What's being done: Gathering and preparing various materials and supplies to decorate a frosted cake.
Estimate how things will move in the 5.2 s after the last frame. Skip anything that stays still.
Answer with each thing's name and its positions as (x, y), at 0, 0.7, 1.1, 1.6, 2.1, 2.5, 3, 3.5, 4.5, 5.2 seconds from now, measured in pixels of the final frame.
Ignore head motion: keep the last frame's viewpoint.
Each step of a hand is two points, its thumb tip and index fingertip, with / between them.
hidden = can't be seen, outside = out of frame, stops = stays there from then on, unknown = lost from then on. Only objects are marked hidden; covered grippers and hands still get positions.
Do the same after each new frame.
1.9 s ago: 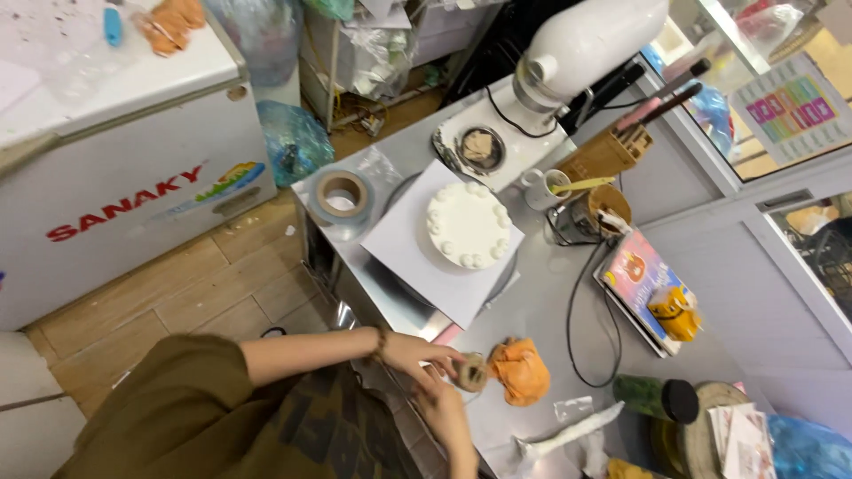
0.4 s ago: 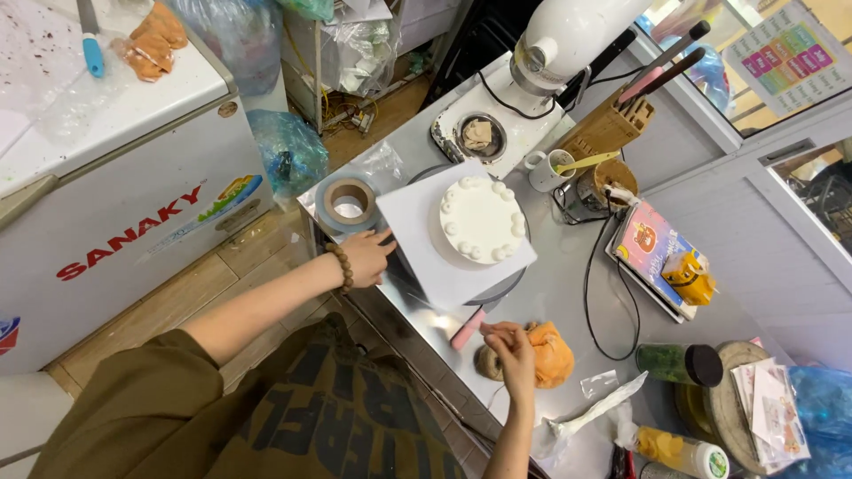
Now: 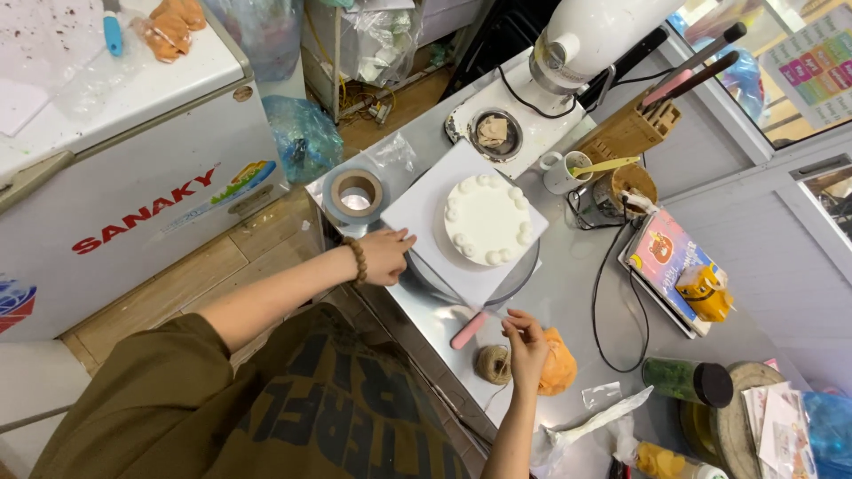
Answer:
left hand: (389, 281)/(387, 276) (391, 239)/(387, 236) (393, 235)/(392, 233) (395, 233)/(395, 230) (395, 246)/(392, 241) (402, 275)/(390, 268) (407, 276)/(405, 274) (420, 250)/(412, 245) (412, 245)/(408, 241) (419, 231)/(416, 226)
right hand: (506, 324)/(509, 321) (503, 289)/(506, 286) (502, 284)/(507, 282) (505, 274)/(516, 278) (498, 289)/(515, 263) (497, 284)/(523, 252) (501, 283)/(529, 256) (496, 295)/(530, 270) (474, 303)/(510, 288) (481, 313)/(525, 315)

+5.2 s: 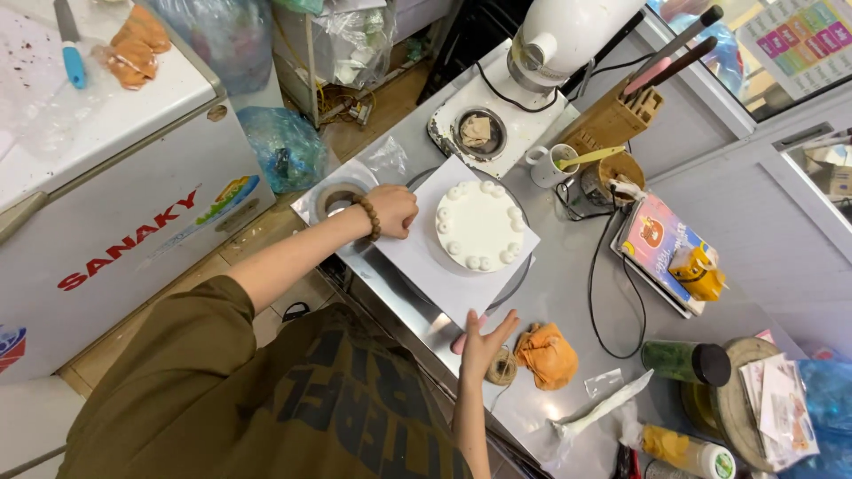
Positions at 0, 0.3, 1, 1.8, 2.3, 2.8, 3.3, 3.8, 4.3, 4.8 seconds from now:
white frosted cake on square board: (474, 229) (481, 232) (493, 226) (467, 228) (454, 234) (455, 228) (455, 230) (451, 227) (467, 231) (478, 223)
round metal cake turntable: (462, 239) (468, 243) (480, 232) (449, 235) (438, 242) (440, 238) (441, 240) (436, 239) (444, 242) (463, 236)
left hand: (400, 233)/(397, 228) (407, 235)/(403, 226) (408, 258)/(413, 243) (407, 243)/(403, 240) (393, 243)/(389, 236) (390, 257)/(384, 249) (397, 243)/(396, 242) (405, 229)/(404, 222) (400, 241)/(398, 229) (403, 240)/(395, 229)
right hand: (471, 310)/(515, 308) (503, 312)/(544, 317) (480, 295)/(526, 274) (457, 297)/(501, 291) (491, 291)/(524, 279) (457, 293)/(497, 281) (456, 298)/(494, 287) (477, 294)/(515, 282) (497, 286)/(530, 278) (431, 297)/(467, 279)

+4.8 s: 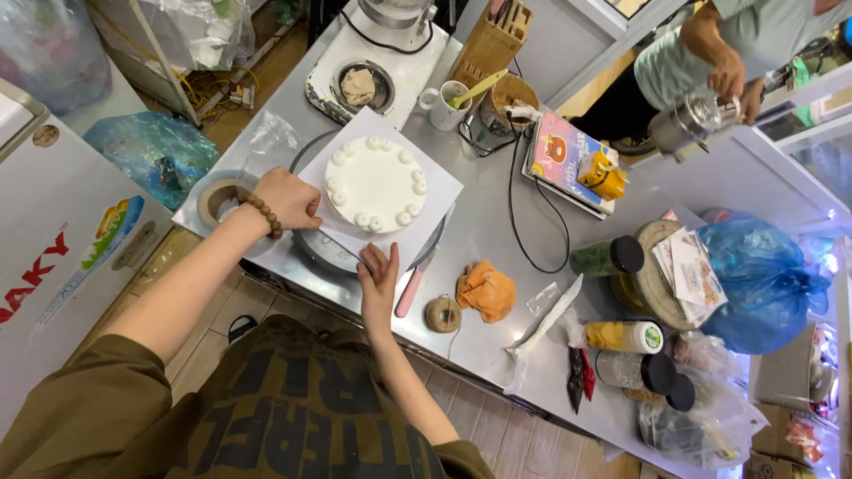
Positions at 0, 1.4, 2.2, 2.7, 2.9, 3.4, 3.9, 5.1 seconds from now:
white frosted cake on square board: (375, 186) (256, 131) stops
round metal cake turntable: (367, 204) (269, 155) stops
small blue-handled scissors: hidden hidden hidden hidden hidden hidden outside (225, 125)
left hand: (317, 225)/(305, 215) outside outside outside outside outside outside (192, 155)/(191, 127)
right hand: (364, 272)/(394, 243) (254, 451)/(234, 452) (288, 432)/(295, 432) (282, 414)/(286, 414) (279, 409)/(283, 406) outside outside (249, 108)/(232, 102)

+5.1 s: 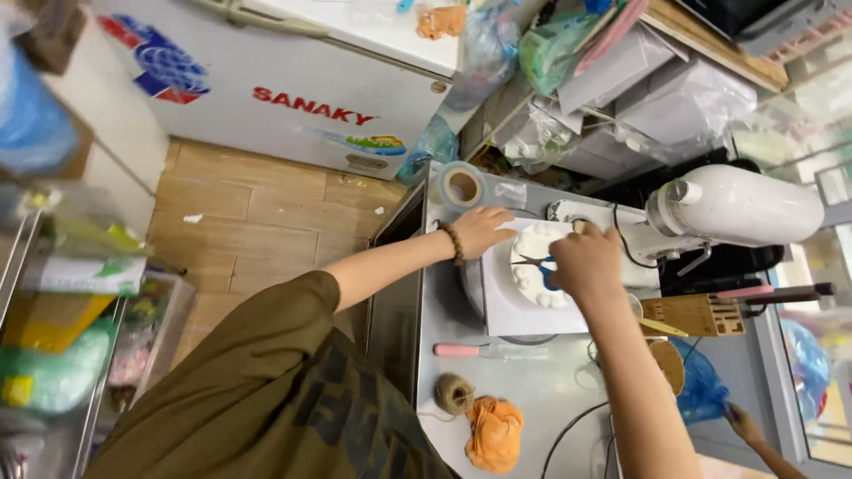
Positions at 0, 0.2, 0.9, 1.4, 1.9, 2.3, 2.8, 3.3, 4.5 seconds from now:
white frosted cake on square board: (543, 269) (543, 269) (543, 269) (543, 269) (543, 269) (543, 269) (563, 286) (565, 292) (457, 344)
round metal cake turntable: (523, 281) (523, 281) (523, 281) (523, 281) (523, 281) (523, 281) (535, 298) (530, 300) (486, 261)
small blue-handled scissors: (541, 266) (528, 262) (507, 254) (511, 253) (515, 254) (620, 294) (519, 449) (534, 423) (522, 393)
left hand: (491, 243)/(511, 236) (496, 250)/(512, 246) (498, 253)/(499, 251) (499, 249)/(503, 250) (493, 248)/(496, 248) (490, 294)/(515, 251) (506, 312)/(533, 244) (502, 304)/(522, 243) (486, 277)/(498, 259)
right hand: (563, 277)/(559, 265) (548, 271)/(549, 265) (517, 270)/(517, 257) (518, 270)/(512, 252) (523, 263)/(521, 258) (604, 322)/(626, 309) (509, 456)/(518, 463) (515, 428)/(525, 429) unknown

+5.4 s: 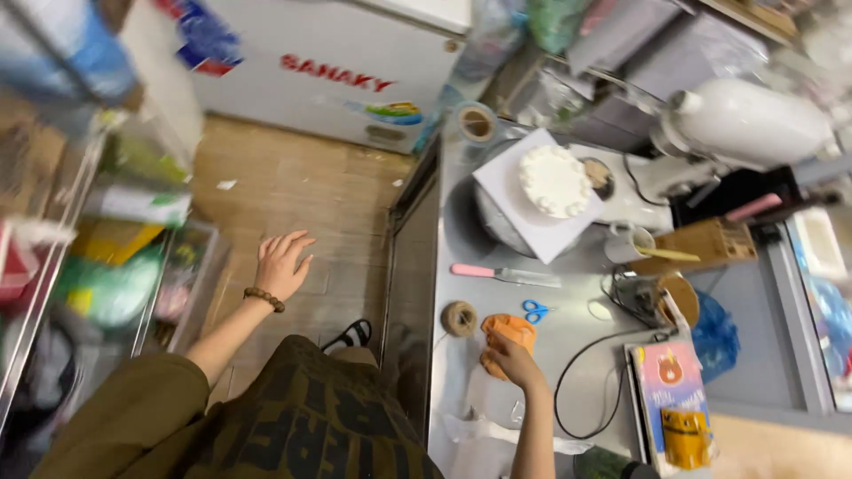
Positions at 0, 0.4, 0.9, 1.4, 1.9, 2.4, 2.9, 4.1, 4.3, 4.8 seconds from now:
left hand: (309, 258)/(310, 241) (205, 309)/(200, 296) (95, 391)/(72, 383) outside outside outside outside (449, 242)/(429, 231) (474, 235)/(471, 218) (506, 220)/(506, 216)
right hand: (488, 351)/(491, 329) (396, 314)/(395, 289) (394, 338)/(385, 315) (409, 347)/(404, 324) (331, 404)/(327, 374) (320, 416)/(321, 385) (317, 427)/(313, 402) (503, 244)/(516, 238) (502, 249)/(538, 239) (480, 236)/(510, 221)

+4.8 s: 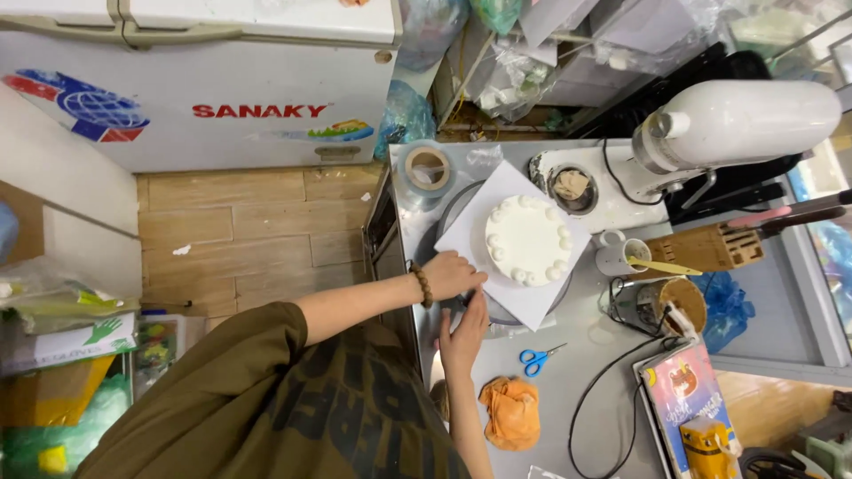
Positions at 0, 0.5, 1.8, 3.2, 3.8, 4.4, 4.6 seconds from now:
left hand: (473, 285)/(473, 279) (481, 267)/(468, 253) (452, 208)/(440, 198) (472, 290)/(490, 273) (463, 273)/(473, 258) (459, 278)/(458, 271) (461, 282)/(460, 275)
right hand: (448, 311)/(478, 290) (436, 314)/(466, 291) (469, 332)/(488, 305) (496, 295)/(502, 280) (508, 306)/(522, 290) (502, 304)/(552, 298) (484, 298)/(538, 291)

